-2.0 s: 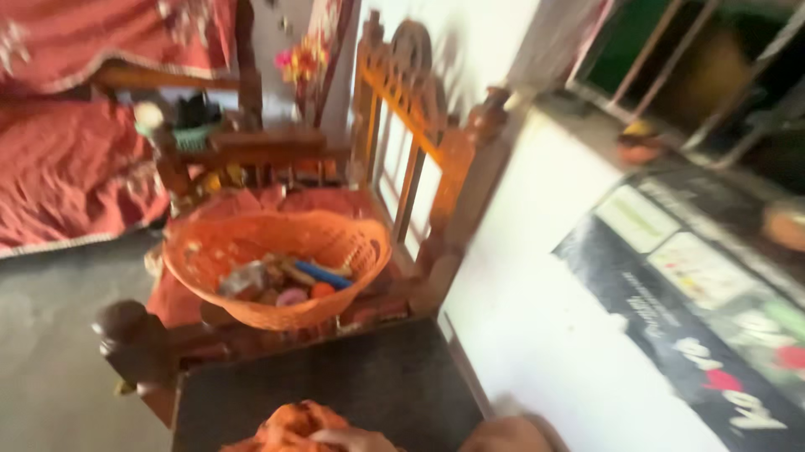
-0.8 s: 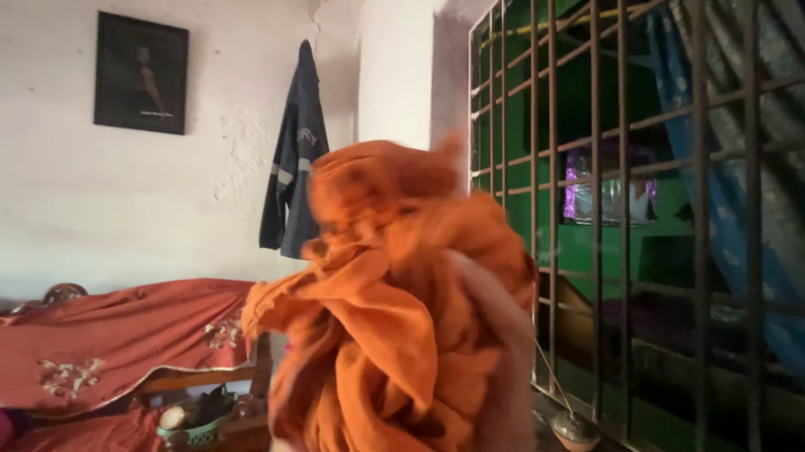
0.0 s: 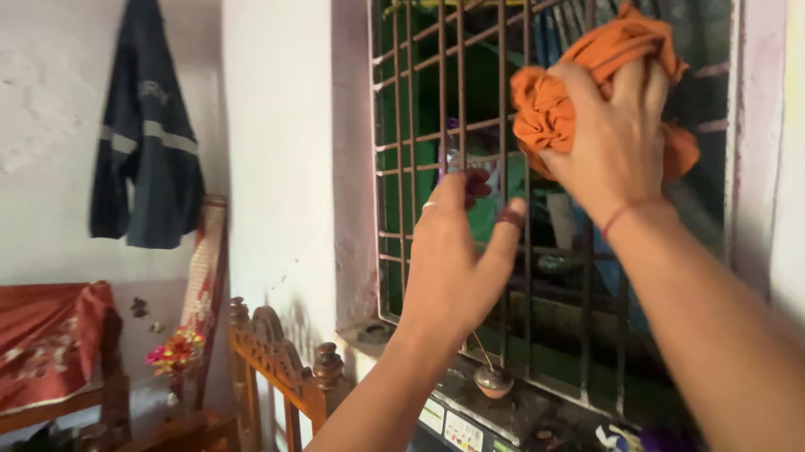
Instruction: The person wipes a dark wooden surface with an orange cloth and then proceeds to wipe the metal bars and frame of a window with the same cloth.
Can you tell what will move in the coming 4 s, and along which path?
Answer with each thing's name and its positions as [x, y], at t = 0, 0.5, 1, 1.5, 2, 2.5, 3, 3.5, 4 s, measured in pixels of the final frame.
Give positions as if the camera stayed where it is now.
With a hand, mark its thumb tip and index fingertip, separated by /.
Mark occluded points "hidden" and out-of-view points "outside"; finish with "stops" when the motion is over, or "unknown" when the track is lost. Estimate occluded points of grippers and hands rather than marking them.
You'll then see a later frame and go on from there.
orange cloth: [597, 94] [606, 211] [619, 158] [621, 194] [628, 200] [643, 102] [634, 245] [622, 196] [610, 155]
left hand: [519, 198]/[480, 175] [508, 248]/[500, 197] [686, 215]/[659, 140] [683, 222]/[614, 184] [579, 165]/[565, 183] [588, 213]/[582, 243] [592, 252]/[583, 259] [585, 245]/[581, 256] [584, 244]/[585, 261]
right hand: [542, 143]/[559, 70] [571, 246]/[568, 201] [611, 160]/[619, 135] [615, 222]/[618, 186] [586, 243]/[625, 180] [625, 154]/[604, 93] [628, 286]/[610, 228] [618, 250]/[616, 178] [602, 195]/[617, 115]

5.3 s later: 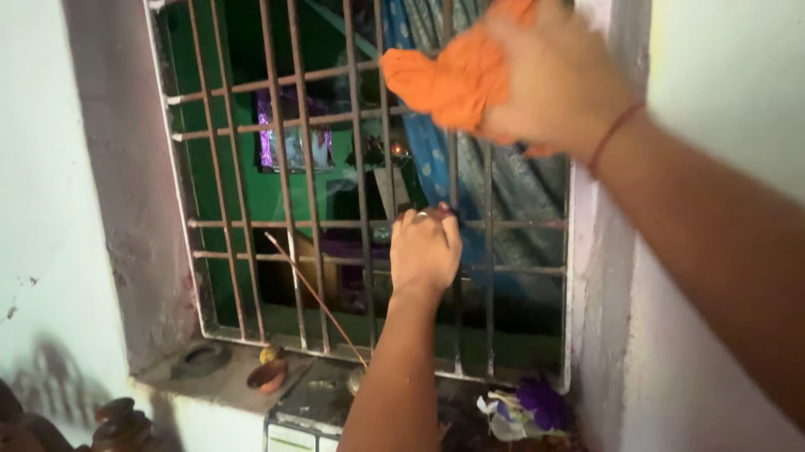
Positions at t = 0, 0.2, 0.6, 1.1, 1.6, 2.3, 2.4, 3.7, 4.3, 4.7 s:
orange cloth: [472, 75] [497, 133] [498, 67] [484, 203] [483, 158] [497, 85] [485, 108] [487, 138] [491, 157] [500, 194]
left hand: [447, 211]/[444, 227] [450, 213]/[442, 222] [447, 211]/[443, 222] [468, 224]/[456, 206] [451, 213]/[441, 223] [449, 209]/[444, 224] [449, 210]/[443, 227] [456, 210]/[451, 220] [456, 212]/[449, 222] [466, 224]/[456, 204]
right hand: [483, 119]/[483, 33] [488, 188]/[474, 131] [486, 132]/[488, 52] [507, 258]/[484, 210] [487, 201]/[472, 134] [491, 133]/[468, 57] [488, 147]/[462, 76] [495, 145]/[487, 97] [506, 178]/[516, 126] [498, 234]/[486, 191]

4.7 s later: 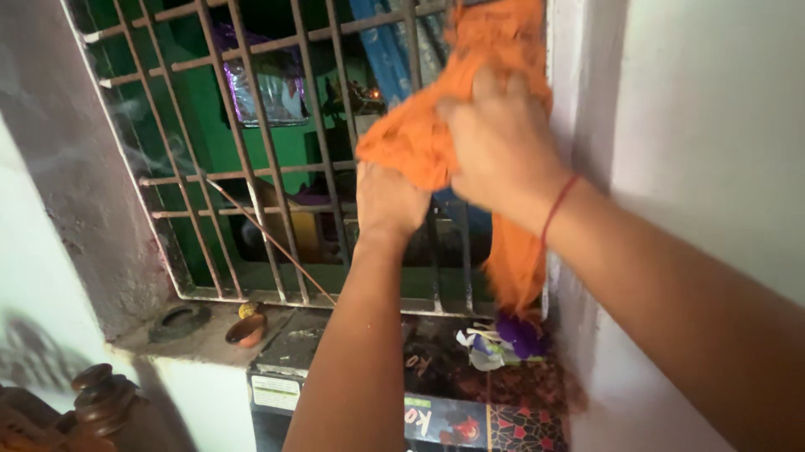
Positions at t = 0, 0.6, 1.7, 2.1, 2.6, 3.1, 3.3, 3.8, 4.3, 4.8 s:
orange cloth: [465, 119] [454, 98] outside [441, 45] outside [467, 57] [483, 37] [464, 43] outside [473, 75]
left hand: [434, 159]/[422, 139] [422, 154]/[416, 157] [423, 144]/[419, 155] [417, 157]/[414, 162] [436, 156]/[407, 152] [438, 75]/[412, 50] [421, 52]/[404, 22] [399, 91]/[405, 67] [397, 31]/outside [403, 108]/[388, 73]
right hand: [465, 166]/[449, 118] [448, 134]/[449, 61] [434, 22]/outside [418, 97]/[395, 55] outside [405, 127]/[402, 83] [432, 114]/[415, 41] [413, 106]/[420, 53] [403, 51]/outside [420, 134]/[420, 79]

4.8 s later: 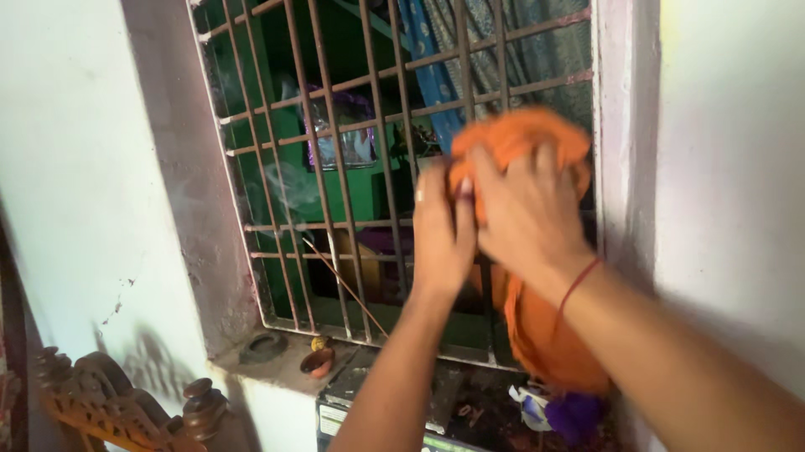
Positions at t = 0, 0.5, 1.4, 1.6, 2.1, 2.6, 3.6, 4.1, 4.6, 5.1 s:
orange cloth: [526, 157] [533, 179] [518, 178] [524, 138] [520, 162] [522, 175] [527, 226] [536, 257] [535, 254] [541, 280]
left hand: [463, 185]/[451, 156] [484, 210]/[470, 167] [483, 199]/[464, 169] [488, 153]/[467, 122] [480, 172]/[464, 151] [486, 190]/[465, 162] [492, 274]/[471, 248] [483, 316]/[475, 271] [474, 306]/[466, 264] [476, 344]/[479, 302]
right hand: [478, 205]/[479, 160] [506, 212]/[490, 165] [493, 222]/[504, 161] [513, 173]/[515, 104] [493, 189]/[511, 135] [499, 201]/[523, 143] [515, 254]/[508, 227] [522, 301]/[508, 271] [527, 289]/[508, 254] [523, 322]/[503, 297]

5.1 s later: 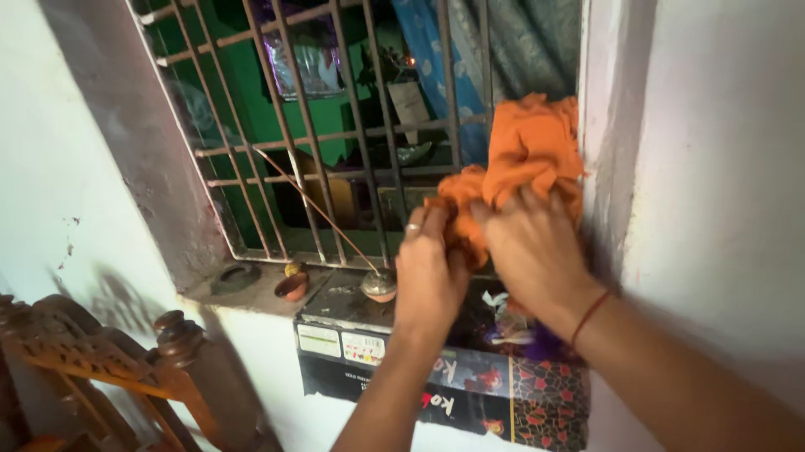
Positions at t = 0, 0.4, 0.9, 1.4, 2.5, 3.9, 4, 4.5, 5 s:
orange cloth: [516, 176] [511, 151] outside [512, 28] outside outside outside [474, 84] [470, 73]
left hand: [448, 246]/[450, 203] [451, 222]/[440, 172] outside [458, 99]/[448, 38] outside [463, 109]/[448, 121] [464, 103]/[448, 123] [457, 110]/[447, 108] [460, 109]/[449, 87]
right hand: [496, 223]/[476, 199] [490, 195]/[470, 167] outside [491, 88]/[474, 57] outside [439, 29]/outside outside [464, 107]/[431, 43] [470, 96]/[431, 63]

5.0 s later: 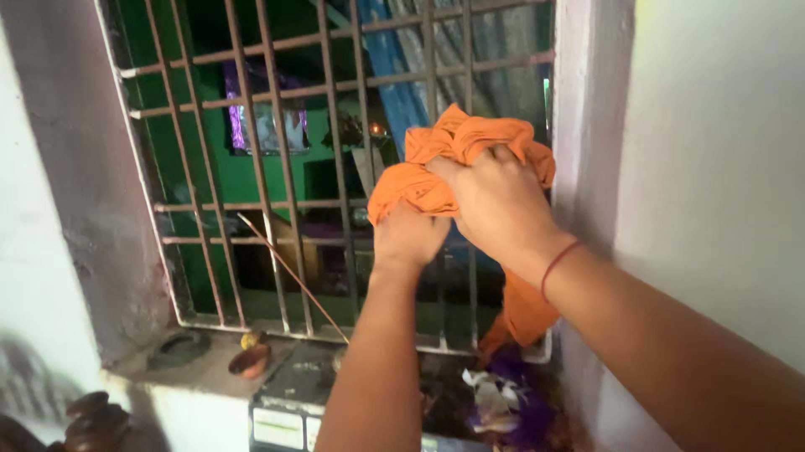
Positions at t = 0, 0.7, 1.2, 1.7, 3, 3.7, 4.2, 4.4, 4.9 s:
orange cloth: [465, 169] [492, 168] [502, 146] [539, 153] [496, 154] [483, 176] [482, 147] [479, 131] [459, 67]
left hand: [448, 196]/[436, 174] [449, 212]/[432, 206] [456, 197]/[433, 209] [457, 196]/[437, 207] [453, 203]/[437, 194] [454, 201]/[437, 203] [506, 209]/[435, 172] [482, 197]/[468, 191] [391, 156]/[410, 143]
right hand: [465, 190]/[430, 158] [475, 201]/[459, 179] [485, 129]/[462, 110] [510, 60]/[507, 38] [489, 110]/[447, 86] [488, 120]/[456, 112] [476, 56]/[477, 52] [486, 53]/[491, 63] [468, 106]/[432, 62]

